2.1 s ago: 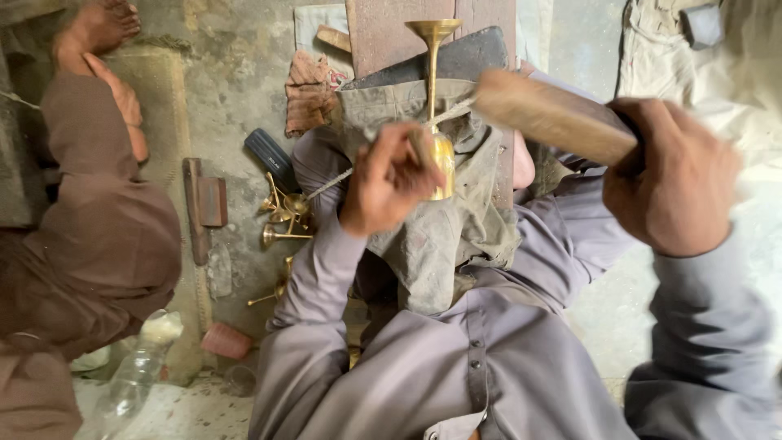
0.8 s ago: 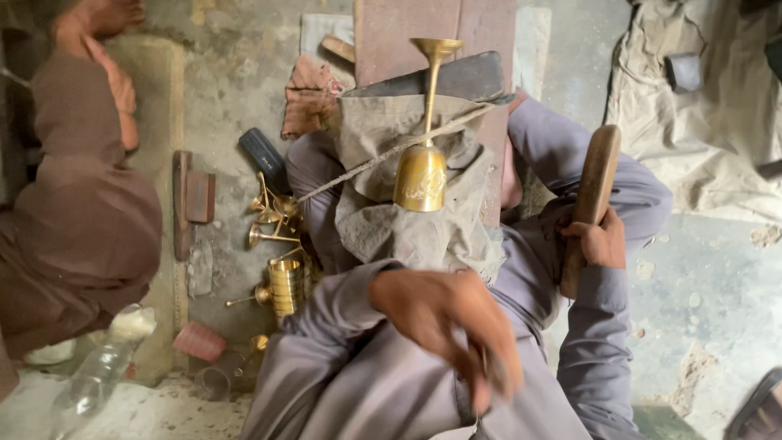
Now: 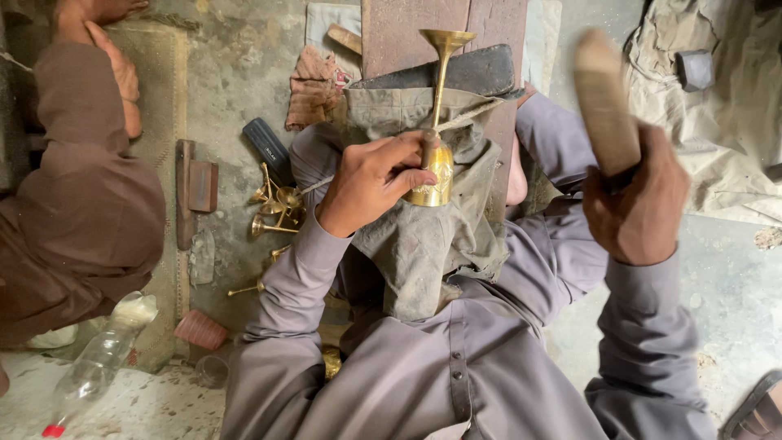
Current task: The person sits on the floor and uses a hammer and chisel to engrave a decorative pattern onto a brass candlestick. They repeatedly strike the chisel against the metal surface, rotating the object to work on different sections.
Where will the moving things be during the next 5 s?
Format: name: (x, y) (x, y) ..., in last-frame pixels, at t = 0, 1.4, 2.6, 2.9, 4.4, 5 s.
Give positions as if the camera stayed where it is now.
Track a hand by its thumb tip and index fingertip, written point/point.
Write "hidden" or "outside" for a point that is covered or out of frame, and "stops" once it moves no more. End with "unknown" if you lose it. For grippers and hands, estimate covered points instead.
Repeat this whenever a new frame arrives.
wooden mallet stick: (610, 122) (593, 138) (593, 158) (619, 117) (609, 101) (592, 88)
small metal chisel: (429, 153) (425, 153) (420, 139) (429, 132) (433, 138) (433, 139)
left hand: (435, 176)/(429, 143) (436, 177)/(421, 156) (428, 167)/(420, 136) (439, 165)/(425, 122) (440, 169)/(431, 136) (438, 168)/(433, 135)
right hand: (599, 161)/(621, 133) (607, 144)/(600, 95) (611, 173)/(609, 126) (646, 138)/(642, 89) (609, 105)/(616, 94) (615, 115)/(618, 90)

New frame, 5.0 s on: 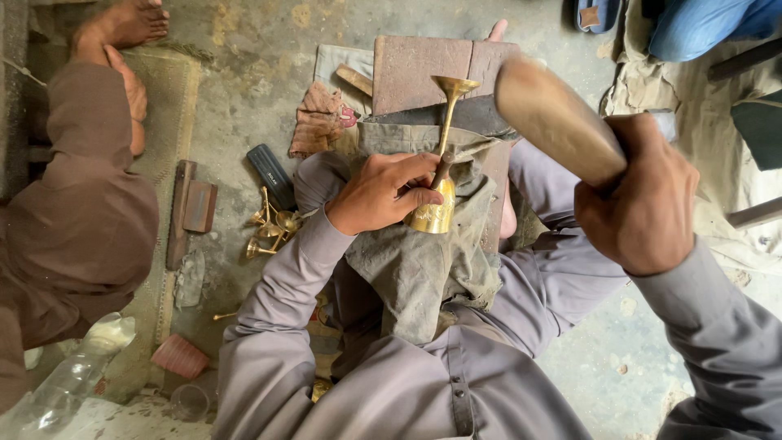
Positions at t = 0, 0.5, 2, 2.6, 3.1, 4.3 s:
wooden mallet stick: (580, 137) (593, 202) (531, 131) (523, 90) (514, 136) (490, 149)
small metal chisel: (441, 172) (429, 180) (392, 180) (420, 173) (405, 189) (407, 195)
left hand: (445, 199)/(441, 169) (434, 198)/(434, 174) (413, 194)/(397, 173) (431, 189)/(417, 167) (422, 194)/(406, 190) (422, 200)/(409, 199)
right hand: (600, 159)/(602, 140) (609, 208)/(603, 185) (515, 199)/(546, 140) (569, 128)/(562, 90) (543, 125)/(546, 116) (499, 146)/(518, 126)

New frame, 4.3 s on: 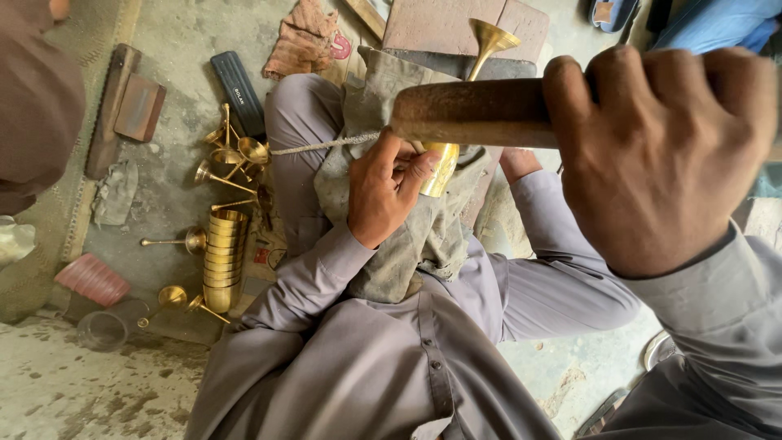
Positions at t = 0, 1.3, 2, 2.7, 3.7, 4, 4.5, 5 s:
wooden mallet stick: (556, 114) (551, 132) (540, 147) (615, 175) (606, 188) (611, 195) (588, 197) (606, 202)
small metal chisel: (418, 147) hidden hidden (460, 154) (484, 159) (482, 159) (484, 158) (502, 172)
left hand: (435, 156)/(418, 152) (427, 171)/(416, 156) (426, 176)/(417, 159) (465, 177)/(471, 141) (480, 180)/(492, 146) (481, 178)/(491, 148) (485, 180)/(485, 153) (486, 190)/(507, 163)
right hand: (572, 112)/(594, 96) (573, 109)/(586, 94) (587, 114)/(591, 91) (597, 216)/(627, 191) (629, 208)/(639, 170) (626, 208)/(633, 181) (578, 234)/(597, 207) (572, 238)/(594, 215)

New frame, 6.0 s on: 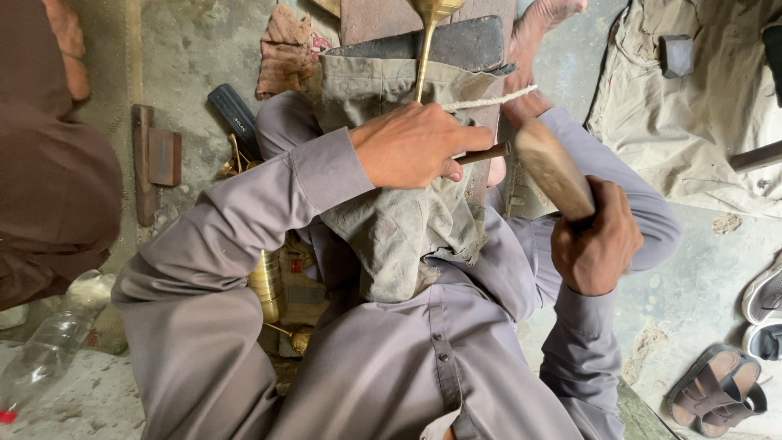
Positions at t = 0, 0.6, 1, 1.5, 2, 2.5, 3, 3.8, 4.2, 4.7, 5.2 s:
wooden mallet stick: (565, 183) (614, 191) (547, 192) (536, 195) (537, 174) (554, 176) (533, 134) (576, 131) (616, 168) (559, 198) (586, 247)
small metal chisel: (479, 155) (482, 158) (479, 164) (472, 149) (310, 131) (343, 139) (380, 156) (417, 116) (459, 137) (465, 163) (459, 176)
left hand: (462, 176)/(477, 143) (458, 175)/(470, 148) (455, 177)/(472, 157) (458, 169)/(475, 152) (331, 142)/(320, 124) (371, 157)/(355, 135) (399, 169)/(384, 158) (427, 148)/(425, 118) (446, 170)/(471, 121) (439, 164)/(474, 151) (424, 163)/(479, 167)
right hand: (566, 217)/(582, 188) (558, 215)/(588, 189) (545, 222)/(565, 202) (545, 224)/(559, 198) (542, 164)/(542, 145) (550, 169)/(548, 157) (588, 147)/(562, 96) (571, 178)/(614, 160) (567, 194)/(601, 192) (552, 207)/(573, 207) (554, 214)/(583, 214)

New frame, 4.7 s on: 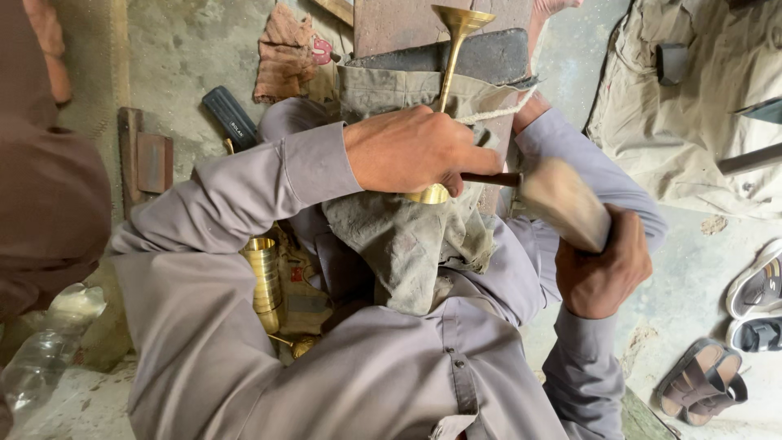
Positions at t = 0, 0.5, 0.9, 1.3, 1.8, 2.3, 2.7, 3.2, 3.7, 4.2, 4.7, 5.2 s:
wooden mallet stick: (574, 210) (601, 260) (663, 243) (621, 248) (576, 211) (579, 230) (678, 261) (676, 285) (615, 247) (545, 230) (502, 249) (461, 267)
small metal chisel: (485, 178) (479, 191) (480, 173) (477, 187) (476, 179) (471, 189) (468, 177) (464, 189) (461, 185) (369, 138) (367, 151) (365, 167)
engraved brass goblet: (442, 108) (442, 108) (442, 108) (442, 108) (442, 108) (442, 108) (442, 108) (442, 108) (442, 108) (442, 108) (442, 108) (440, 139)
left hand: (458, 179)/(496, 167) (442, 178)/(500, 183) (449, 173)/(504, 170) (452, 188)/(491, 181) (456, 192)/(483, 171) (446, 193)/(484, 182) (442, 193)/(482, 173) (442, 199)/(472, 184) (440, 198)/(472, 179) (394, 152)/(381, 135) (378, 170)/(370, 151) (370, 189)/(361, 171)
right hand: (568, 219)/(588, 219) (570, 227)/(599, 227) (580, 222)/(609, 220) (581, 226)/(605, 224) (583, 232)/(613, 217) (586, 222)/(610, 213) (589, 232)/(625, 224) (602, 221)/(620, 222) (614, 230)/(633, 205) (524, 268)/(558, 264) (449, 209)/(480, 166) (447, 225)/(454, 158)

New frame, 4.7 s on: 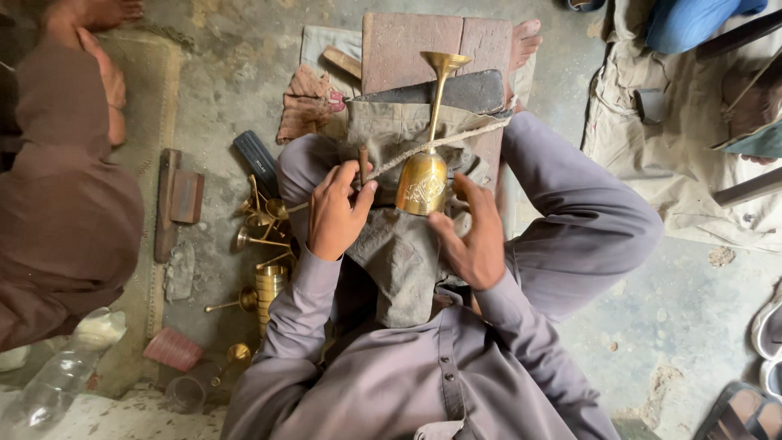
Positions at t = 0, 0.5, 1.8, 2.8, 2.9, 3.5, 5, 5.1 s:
wooden mallet stick: (499, 273) (461, 292) (461, 292) (461, 292) (461, 292) (461, 292) (456, 293) (475, 301)
small metal chisel: (364, 167) (363, 182) (368, 188) (346, 57) (350, 78) (352, 75) (335, 165) (337, 161)
engraved brass goblet: (430, 149) (423, 154) (413, 142) (423, 142) stops
dark flat slab: (452, 93) (452, 93) (452, 93) (426, 106) (432, 102) stops
left hand: (374, 183)/(367, 167) (367, 201)/(360, 186) (386, 197)/(380, 186) (347, 65)/(363, 77) (353, 87)/(359, 90) (358, 84)/(361, 91) (358, 173)/(347, 159) (362, 175)/(348, 157)
right hand: (434, 214)/(461, 179) (429, 220)/(435, 167) (411, 190)/(434, 151) (483, 77)/(477, 97) (481, 68)/(470, 90) (477, 59)/(475, 65) (466, 250)/(460, 241) (476, 250)/(470, 242)

